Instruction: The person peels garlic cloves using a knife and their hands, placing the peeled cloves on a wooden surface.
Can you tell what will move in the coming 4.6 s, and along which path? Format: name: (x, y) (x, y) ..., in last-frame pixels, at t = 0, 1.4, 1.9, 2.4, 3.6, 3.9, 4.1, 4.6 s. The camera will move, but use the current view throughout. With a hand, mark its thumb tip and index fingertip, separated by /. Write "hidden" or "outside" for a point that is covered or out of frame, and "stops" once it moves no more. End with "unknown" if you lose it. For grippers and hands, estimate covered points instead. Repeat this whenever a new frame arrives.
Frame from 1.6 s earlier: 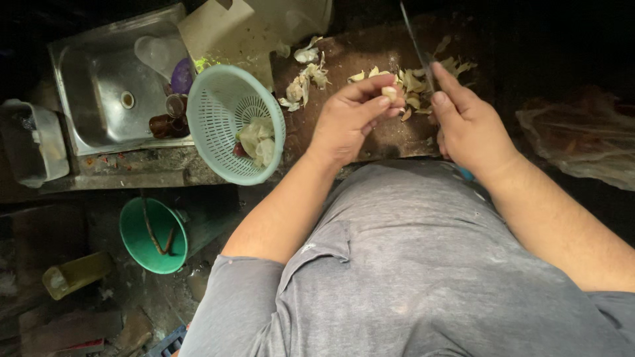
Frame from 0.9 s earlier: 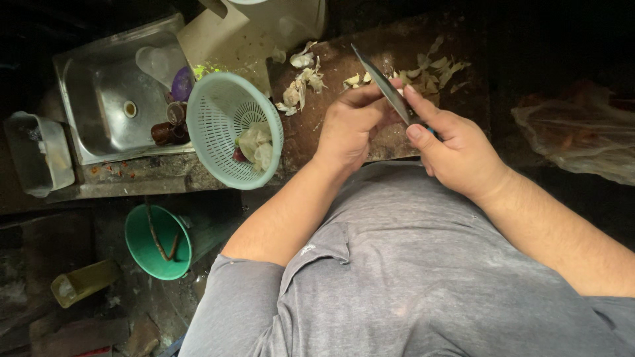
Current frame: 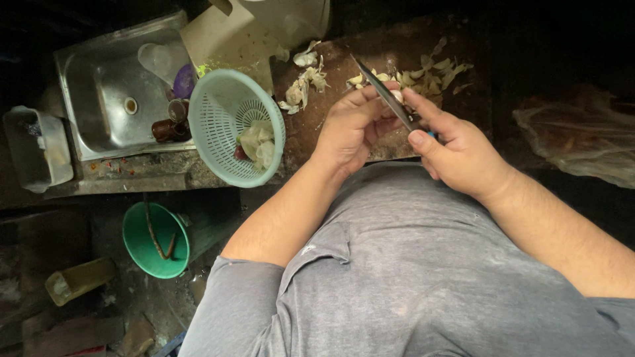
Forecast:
knife with blue handle: (409, 121) (444, 108) (439, 108) (463, 100) (455, 91) (435, 101) (435, 100) (430, 105)
garlic clove: (397, 96) (343, 110) hidden hidden hidden hidden hidden hidden
left hand: (385, 96)/(397, 84) (335, 112)/(342, 103) (349, 92)/(357, 77) (355, 93)/(355, 87) (395, 87)/(393, 84) (398, 88)/(404, 77) (390, 87)/(404, 76) (392, 91)/(402, 78)
right hand: (412, 140)/(404, 94) (442, 105)/(439, 88) (435, 111)/(435, 93) (462, 98)/(459, 85) (452, 102)/(453, 78) (436, 113)/(433, 81) (437, 113)/(432, 82) (434, 122)/(433, 81)

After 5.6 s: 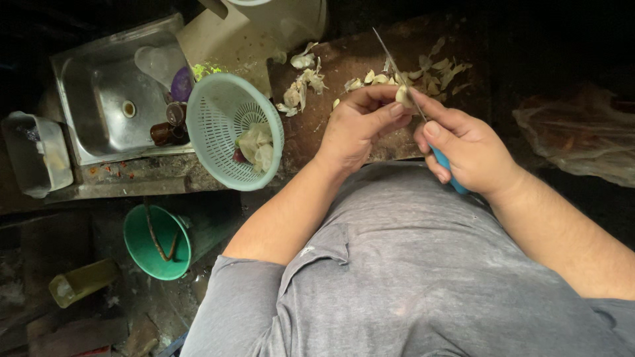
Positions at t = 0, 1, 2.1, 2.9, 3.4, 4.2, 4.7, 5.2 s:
knife with blue handle: (420, 112) (417, 112) (418, 112) (428, 116) (424, 114) (441, 103) (447, 100) (447, 105)
garlic clove: (402, 95) (400, 97) (399, 94) (401, 104) (402, 100) (398, 108) (394, 106) (340, 108)
left hand: (396, 107)/(402, 92) (391, 110)/(394, 100) (395, 102)/(403, 84) (392, 108)/(399, 95) (398, 106)/(406, 95) (389, 107)/(400, 93) (391, 106)/(404, 94) (344, 113)/(339, 103)
right hand: (429, 128)/(410, 96) (431, 128)/(409, 98) (428, 126)/(409, 96) (442, 115)/(410, 115) (434, 124)/(412, 96) (448, 111)/(433, 81) (448, 102)/(453, 71) (445, 105)/(450, 77)

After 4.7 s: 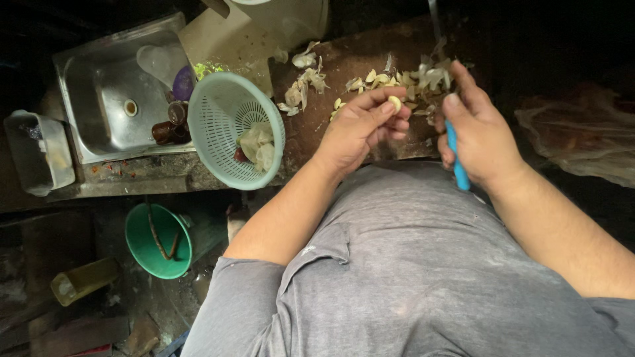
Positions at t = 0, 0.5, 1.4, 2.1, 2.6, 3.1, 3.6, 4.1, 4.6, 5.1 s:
knife with blue handle: (447, 97) (448, 102) (452, 106) (464, 100) (471, 96) (466, 95) (466, 94) (468, 89) (437, 96) (429, 99)
garlic clove: (394, 103) (339, 106) hidden hidden hidden hidden hidden hidden hidden hidden
large garlic clove: (355, 84) (355, 84) hidden hidden (388, 59) stops
garlic clove: hidden hidden hidden hidden hidden hidden hidden (356, 62) (409, 88) (421, 89)
left hand: (391, 104)/(404, 91) (344, 110)/(339, 100) (389, 96)/(391, 86) (359, 77)/(354, 76) (378, 58)/(375, 56) (396, 94)/(392, 97) (389, 99)/(386, 100) (365, 67)/(367, 59) (405, 93)/(406, 83) (413, 104)/(410, 95)
right hand: (449, 99)/(454, 67) (445, 101)/(451, 73) (452, 99)/(445, 91) (467, 92)/(455, 86) (474, 91)/(460, 85) (470, 90)/(456, 85) (469, 89)/(457, 83) (473, 88)/(461, 74) (443, 107)/(427, 80) (437, 116)/(423, 85)

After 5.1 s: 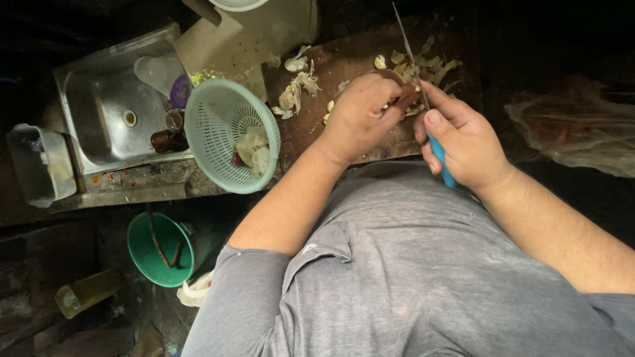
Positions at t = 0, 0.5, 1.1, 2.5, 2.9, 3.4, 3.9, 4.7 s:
knife with blue handle: (423, 98) (421, 99) (431, 99) (409, 110) (410, 107) (415, 103) (418, 104) (409, 111)
garlic clove: (414, 89) (412, 92) (418, 92) (402, 86) (402, 89) (400, 86) (402, 87) (402, 92)
left hand: (407, 104)/(403, 95) (403, 111)/(403, 103) (411, 109)/(403, 83) (394, 91)/(403, 74) (395, 94)/(402, 76) (399, 96)/(402, 80) (399, 95)/(402, 79) (392, 95)/(401, 80)
right hand: (431, 115)/(416, 85) (430, 120)/(416, 93) (442, 105)/(416, 90) (414, 133)/(408, 87) (418, 128)/(406, 91) (423, 125)/(410, 91) (428, 124)/(411, 92) (417, 136)/(405, 89)

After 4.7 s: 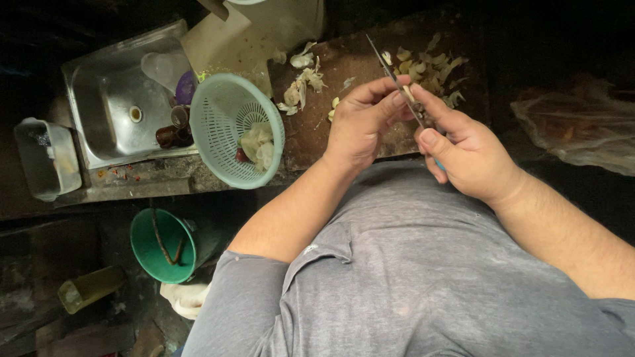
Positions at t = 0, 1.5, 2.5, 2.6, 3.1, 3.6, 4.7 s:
knife with blue handle: (414, 111) (436, 101) (453, 104) (451, 103) (449, 103) (452, 96) (422, 101)
left hand: (397, 95)/(406, 80) (400, 109)/(397, 69) (357, 102)/(356, 92) (373, 93)/(374, 82) (388, 80)/(392, 76) (396, 77)/(406, 60) (398, 89)/(403, 81)
right hand: (422, 137)/(410, 89) (446, 114)/(425, 82) (456, 89)/(440, 105) (456, 89)/(438, 103) (447, 93)/(438, 75) (457, 89)/(439, 87) (425, 108)/(420, 84)

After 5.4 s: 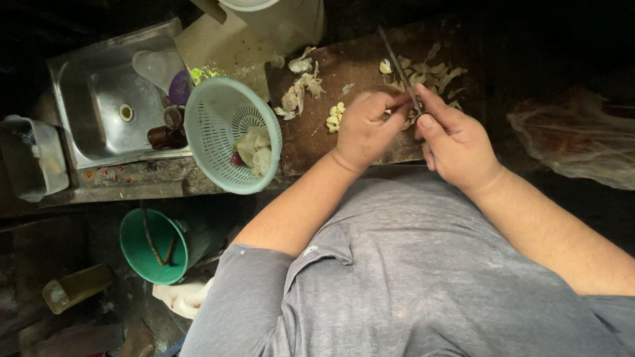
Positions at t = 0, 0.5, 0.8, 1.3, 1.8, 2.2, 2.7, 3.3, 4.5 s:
knife with blue handle: (416, 103) (422, 103) (423, 102) (436, 101) (438, 102) (414, 108) (416, 111) (426, 105) (419, 109)
garlic clove: (409, 97) (413, 97) (414, 97) (417, 95) (391, 81) (398, 88) (402, 90) stops
left hand: (404, 110)/(405, 101) (401, 114)/(409, 102) (402, 114)/(405, 104) (413, 114)/(404, 88) (384, 85)/(401, 75) (395, 93)/(405, 85) (398, 100)/(401, 97) (397, 99)/(404, 92) (398, 99)/(399, 85)
right hand: (423, 123)/(417, 89) (432, 118)/(419, 92) (434, 119)/(418, 93) (448, 102)/(425, 112) (449, 101)/(420, 92) (423, 132)/(433, 74) (424, 131)/(410, 92) (440, 117)/(411, 102) (429, 122)/(412, 91)

